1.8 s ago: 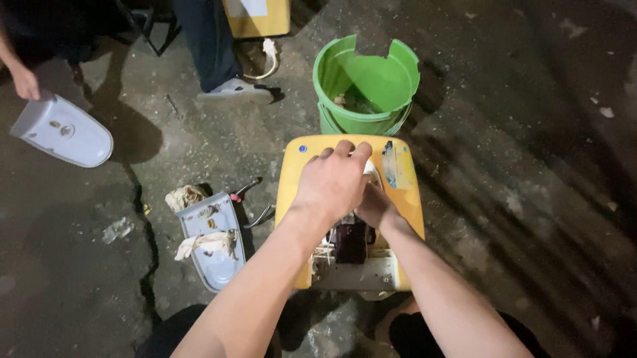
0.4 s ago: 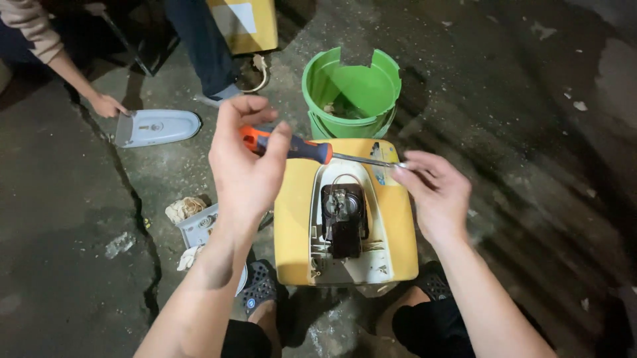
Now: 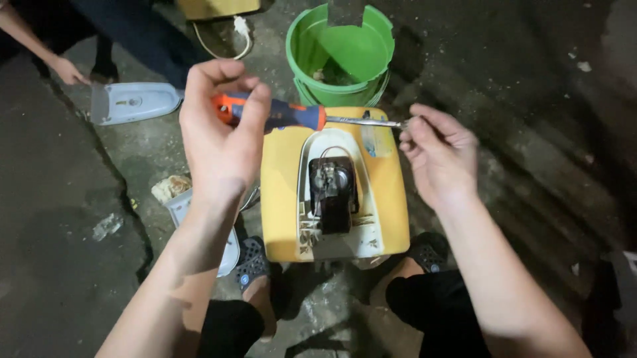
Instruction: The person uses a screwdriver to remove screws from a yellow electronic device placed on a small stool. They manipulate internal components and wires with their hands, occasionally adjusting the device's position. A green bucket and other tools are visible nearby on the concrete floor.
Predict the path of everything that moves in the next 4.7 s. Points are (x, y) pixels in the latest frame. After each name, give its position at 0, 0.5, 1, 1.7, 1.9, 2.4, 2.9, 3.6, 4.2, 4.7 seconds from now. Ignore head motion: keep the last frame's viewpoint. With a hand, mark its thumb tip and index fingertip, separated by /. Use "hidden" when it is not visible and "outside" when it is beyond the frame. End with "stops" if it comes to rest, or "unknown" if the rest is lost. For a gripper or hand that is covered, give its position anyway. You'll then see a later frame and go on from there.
orange and blue screwdriver: (294, 115) (298, 104) (329, 111) (300, 137) (316, 145) (329, 149) (292, 123) (185, 245) (210, 93) (278, 146)
small metal screw: (405, 124) (398, 118) (416, 106) hidden hidden hidden hidden hidden hidden hidden
left hand: (261, 95)/(241, 73) (292, 107)/(241, 69) (324, 130)/(303, 92) (304, 149)/(307, 114) (328, 158)/(331, 131) (331, 161)/(336, 136) (301, 141)/(296, 111) (197, 218)/(187, 214) (224, 104)/(210, 58) (293, 145)/(274, 110)
right hand: (416, 127)/(417, 112) (406, 124)/(398, 119) (422, 112)/(415, 111) (366, 139)/(354, 136) (352, 147)/(342, 146) (349, 152)/(342, 153) (348, 132)/(334, 121) (365, 176)/(363, 167) (361, 182)/(361, 174) (341, 190)/(345, 185)

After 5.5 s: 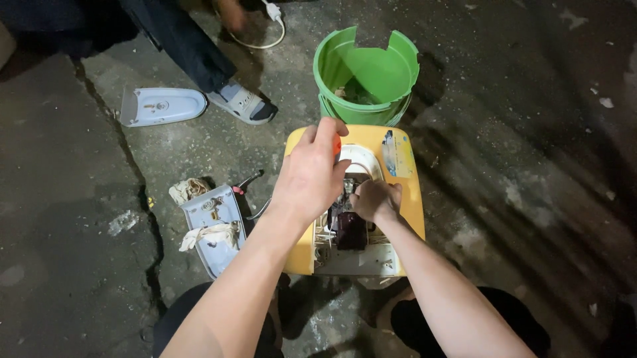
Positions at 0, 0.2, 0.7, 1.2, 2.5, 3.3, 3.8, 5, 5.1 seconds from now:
orange and blue screwdriver: (337, 151) (338, 150) (280, 113) (324, 149) (338, 160) (340, 175) (337, 177) (345, 175) (346, 175)
left hand: (345, 161)/(342, 130) (347, 162)/(343, 130) (296, 106)/(281, 72) (327, 161)/(339, 119) (342, 178)/(341, 147) (344, 189)/(343, 158) (343, 194)/(339, 165) (346, 195)/(344, 168) (343, 195)/(345, 167)
right hand: (356, 195)/(361, 202) (357, 195)/(361, 204) (352, 197)/(354, 203) (353, 196)/(357, 196) (351, 192)/(353, 192) (352, 192)/(354, 196) (354, 192)/(357, 198) (349, 196)/(353, 194) (349, 198)/(353, 193)

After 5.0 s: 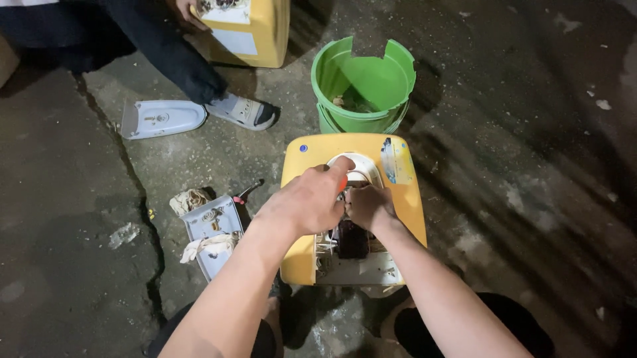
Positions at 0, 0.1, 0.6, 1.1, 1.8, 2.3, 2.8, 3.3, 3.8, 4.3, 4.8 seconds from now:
orange and blue screwdriver: (343, 185) (344, 185) (337, 166) (317, 150) (419, 125) (427, 132) (349, 160) (286, 175) (311, 173) (324, 160) (321, 154)
left hand: (345, 205)/(343, 178) (342, 204)/(343, 177) (336, 184)/(337, 155) (319, 127)/(295, 109) (342, 201)/(343, 199) (342, 195)/(342, 194) (341, 180)/(326, 164) (288, 163)/(267, 159) (322, 179)/(308, 151) (336, 167)/(323, 137) (334, 161)/(320, 129)
right hand: (349, 205)/(353, 203) (349, 207)/(354, 202) (350, 207)/(352, 202) (342, 195)/(344, 169) (432, 152)/(434, 152) (445, 156)/(444, 160) (373, 183)/(374, 175) (355, 200)/(356, 199) (347, 202)/(345, 191) (343, 205)/(344, 194) (345, 213)/(345, 195)

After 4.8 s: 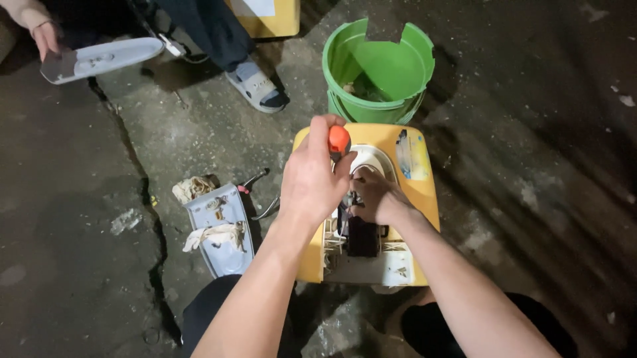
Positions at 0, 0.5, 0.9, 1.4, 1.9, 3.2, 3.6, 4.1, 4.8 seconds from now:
orange and blue screwdriver: (339, 147) (325, 145) (322, 136) (330, 142) (329, 151) (327, 164) (334, 233) (336, 210) (331, 203)
left hand: (353, 155)/(340, 120) (341, 165)/(325, 130) (336, 139)/(308, 117) (340, 157)/(324, 119) (344, 158)/(331, 125) (334, 182)/(325, 139) (343, 201)/(328, 182) (346, 201)/(331, 188) (336, 195)/(330, 185)
right hand: (355, 208)/(356, 189) (360, 203)/(358, 188) (363, 207)/(351, 192) (367, 210)/(366, 202) (361, 214)/(358, 204) (351, 207)/(360, 195) (358, 199)/(353, 182) (362, 205)/(353, 188) (363, 205)/(359, 196)

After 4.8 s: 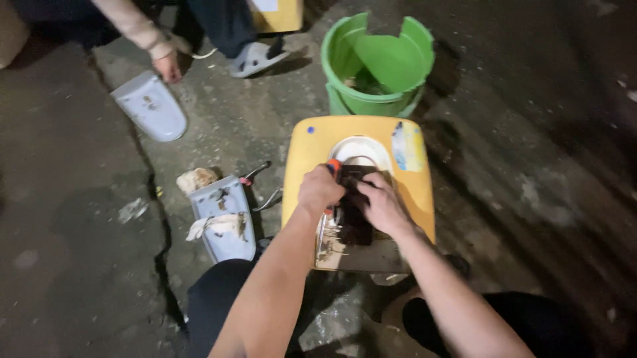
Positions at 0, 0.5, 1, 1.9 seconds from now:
orange and blue screwdriver: (328, 199) (219, 232) (237, 244) (236, 245)
left hand: (334, 192)/(329, 181) (228, 214)/(221, 226) (239, 257)/(227, 242) (251, 273)/(245, 261)
right hand: (361, 202)/(357, 193) (350, 198)/(348, 194) (350, 200)/(349, 181) (353, 201)/(356, 191)

